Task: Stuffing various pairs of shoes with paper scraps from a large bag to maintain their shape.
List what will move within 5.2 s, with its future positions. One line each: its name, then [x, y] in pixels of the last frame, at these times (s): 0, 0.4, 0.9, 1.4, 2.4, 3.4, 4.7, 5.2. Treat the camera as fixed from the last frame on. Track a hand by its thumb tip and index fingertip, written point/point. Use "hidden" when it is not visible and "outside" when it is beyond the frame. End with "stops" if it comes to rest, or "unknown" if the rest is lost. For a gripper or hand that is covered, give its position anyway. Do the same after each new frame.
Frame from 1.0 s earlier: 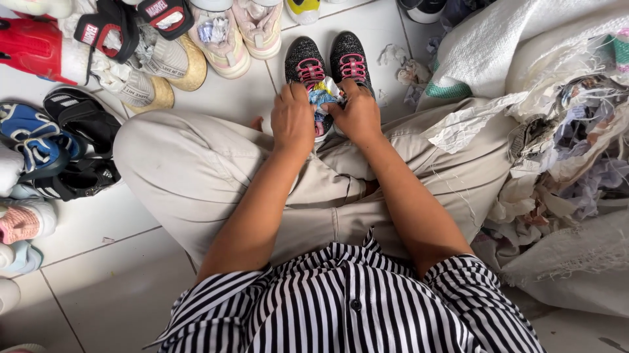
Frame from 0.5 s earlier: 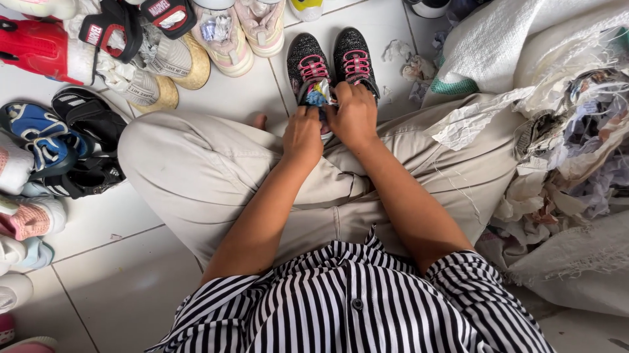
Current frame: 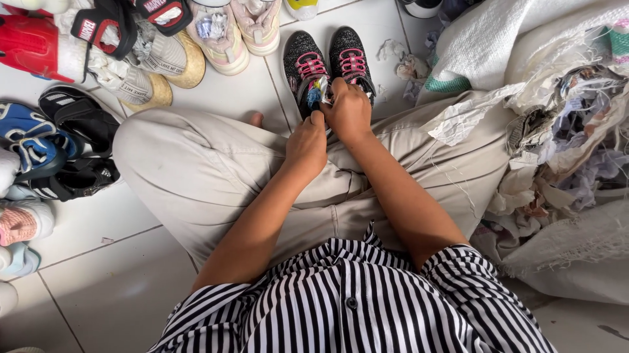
black sneaker with pink laces: [308, 78] [307, 73] [306, 73] [310, 77] [306, 72] [311, 82] outside [36, 249]
black sneaker with pink laces: [352, 66] [352, 66] [352, 66] [352, 66] [352, 66] [355, 79] outside [11, 226]
crumpled multicolored paper wad: [317, 92] [314, 96] [310, 102] [324, 104] hidden [316, 101] [51, 182] [105, 252]
left hand: [316, 136]/[317, 119] [320, 127]/[318, 127] [313, 128]/[315, 124] [310, 100]/[307, 95] [328, 103]/[325, 81] [324, 104]/[290, 82] [2, 190]/outside [67, 256]/[49, 263]
right hand: [327, 102]/[337, 97] [321, 109]/[320, 102] [326, 105]/[327, 86] [345, 113]/[341, 107] [438, 43]/[431, 56] [349, 103]/[371, 75] [87, 153]/[29, 59] [98, 245]/[87, 177]

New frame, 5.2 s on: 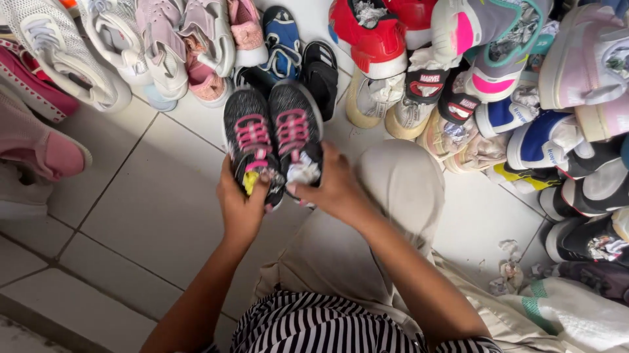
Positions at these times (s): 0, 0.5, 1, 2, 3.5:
black sneaker with pink laces: [253, 144] [243, 180] [249, 197] stops
black sneaker with pink laces: [297, 137] [277, 161] [286, 168] stops
crumpled multicolored paper wad: [258, 179] [260, 206] [257, 209] [252, 214] [252, 214]
pair of black sandals with white stripes: [305, 78] [305, 78] [297, 89] [273, 112] [516, 203]
pair of blue children's sandals: [280, 47] [280, 47] [280, 36] [166, 33] [249, 117]
left hand: [268, 172]/[233, 152] [265, 203]/[224, 192] [295, 85]/[297, 61] [170, 46]/[148, 44] [465, 214]/[461, 159]
right hand: [288, 186]/[323, 136] [299, 163]/[297, 147] [292, 136]/[288, 123] [277, 133]/[295, 125] [463, 233]/[472, 256]

